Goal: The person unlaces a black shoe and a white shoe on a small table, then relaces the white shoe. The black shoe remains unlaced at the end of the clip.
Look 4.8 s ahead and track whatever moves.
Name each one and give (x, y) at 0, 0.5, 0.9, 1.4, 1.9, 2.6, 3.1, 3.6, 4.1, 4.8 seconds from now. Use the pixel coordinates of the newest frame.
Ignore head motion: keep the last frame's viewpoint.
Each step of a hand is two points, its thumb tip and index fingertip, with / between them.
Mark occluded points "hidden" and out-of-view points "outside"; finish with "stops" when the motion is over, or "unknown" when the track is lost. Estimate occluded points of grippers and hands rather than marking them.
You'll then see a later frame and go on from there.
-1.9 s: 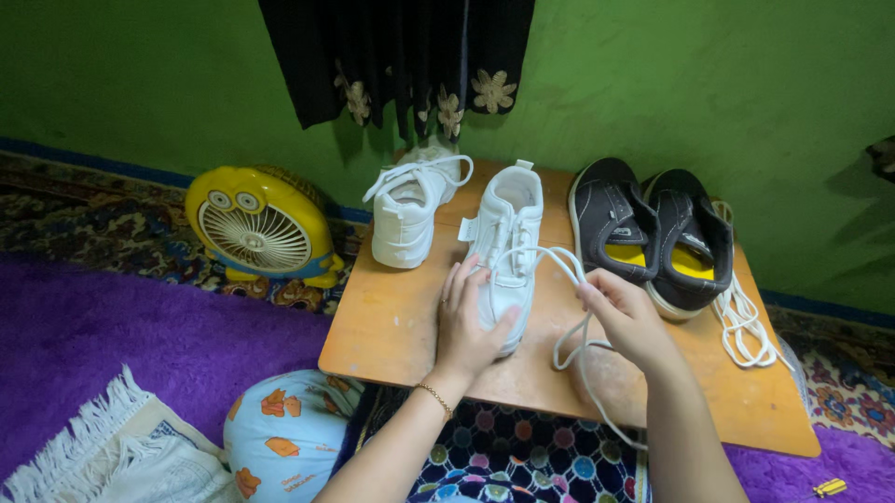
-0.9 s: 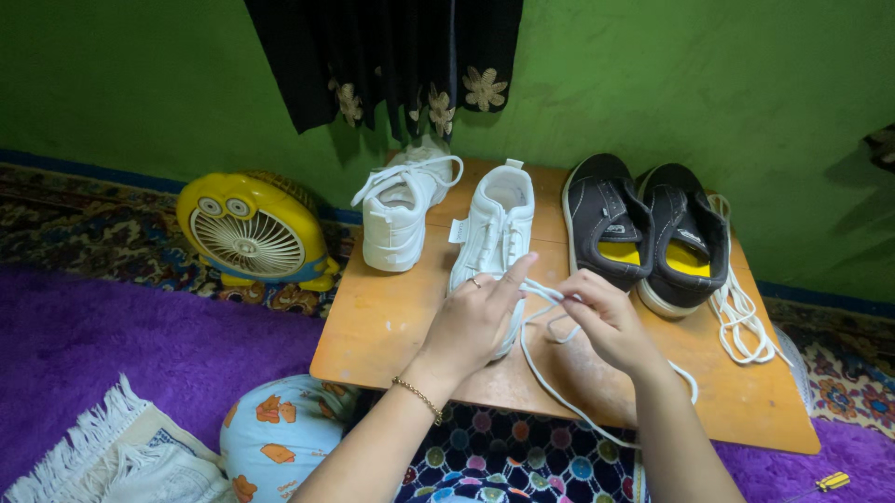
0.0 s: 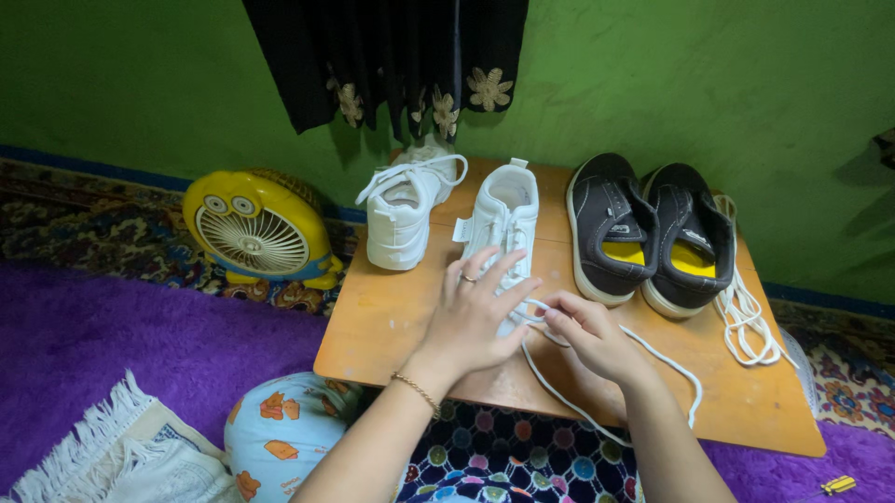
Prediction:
white sneaker: (499, 249) (499, 258) (496, 258) (499, 259) (498, 253) (498, 253) (498, 253) (498, 253) (498, 253) (507, 268)
white shoelace: (543, 324) (548, 322) (545, 322) (546, 323) (543, 287) (567, 269) (616, 299) (643, 334) stops
left hand: (525, 327)/(529, 284) (490, 297)/(492, 284) (486, 289)/(481, 283) (490, 294)/(491, 285) (402, 241)/(401, 232) (536, 229)/(563, 234) (515, 292)/(521, 301) (549, 361)/(560, 342) (561, 343)/(573, 326) (481, 223)/(499, 209)
right hand: (549, 316)/(539, 316) (558, 314)/(549, 319) (568, 324)/(564, 333) (564, 323)/(561, 333) (594, 314)/(583, 317) (540, 318)/(542, 262) (663, 342)/(648, 349) (679, 361)/(679, 354) (674, 360)/(670, 340) (637, 350)/(631, 331)

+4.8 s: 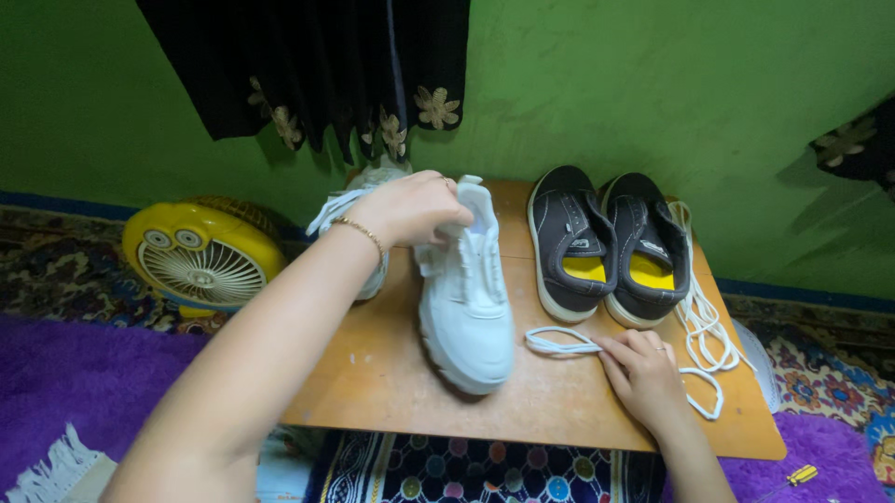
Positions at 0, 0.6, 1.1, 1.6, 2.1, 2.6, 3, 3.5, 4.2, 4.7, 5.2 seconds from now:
white sneaker: (466, 286) (484, 216) (465, 218) (471, 206) (482, 223) stops
white shoelace: (594, 347) (594, 342) (600, 334) (566, 349) (356, 352) (333, 347) (441, 343) (441, 343) (404, 310) (370, 298) (370, 295)
white sneaker: (357, 217) (357, 217) (357, 217) (357, 217) (371, 227) (344, 223) (483, 279) (594, 391) (558, 388) (555, 392) (543, 376)
white shoelace: (336, 205) (336, 205) (336, 205) (336, 205) (336, 205) (333, 189) (479, 278) (626, 387) (598, 380) (598, 381) (562, 370)
left hand: (438, 243)/(455, 228) (478, 185)/(475, 164) (508, 199)/(505, 188) (497, 242)/(495, 222) (387, 277)/(371, 235) (340, 252)/(318, 241) (376, 356)/(371, 332) (525, 422)/(525, 399) (417, 322)/(419, 314) (400, 293)/(405, 275) (517, 343)/(524, 316)
right hand: (602, 357)/(595, 338) (603, 355)/(599, 339) (604, 353)/(600, 338) (582, 354)/(578, 342) (405, 336)/(399, 329) (409, 334)/(400, 311) (628, 306)/(614, 264) (697, 359)/(675, 344) (661, 358)/(649, 351) (660, 358)/(646, 352) (621, 366)/(618, 346)

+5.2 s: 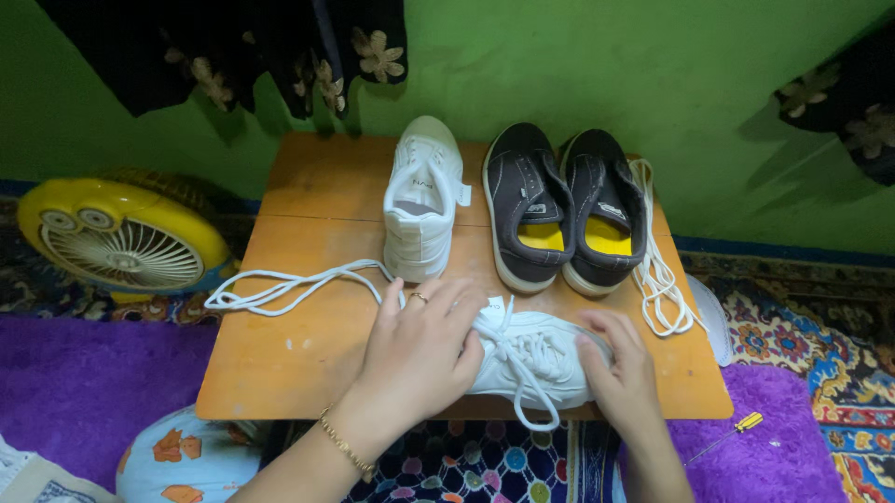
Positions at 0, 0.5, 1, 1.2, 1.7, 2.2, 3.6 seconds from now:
white shoelace: (520, 361) (517, 362) (517, 351) (516, 348) (526, 336) (535, 332) (485, 289)
left hand: (472, 331)/(480, 300) (479, 329)/(477, 316) (489, 323)/(491, 308) (487, 323)/(488, 313) (482, 322)/(489, 304) (483, 326)/(491, 304) (340, 145)/(364, 132)
right hand: (585, 343)/(582, 321) (506, 334)/(506, 329) (513, 333)/(517, 333) (524, 323)/(524, 325) (579, 261)/(571, 258) (588, 269)/(599, 244) (561, 263)/(558, 261)

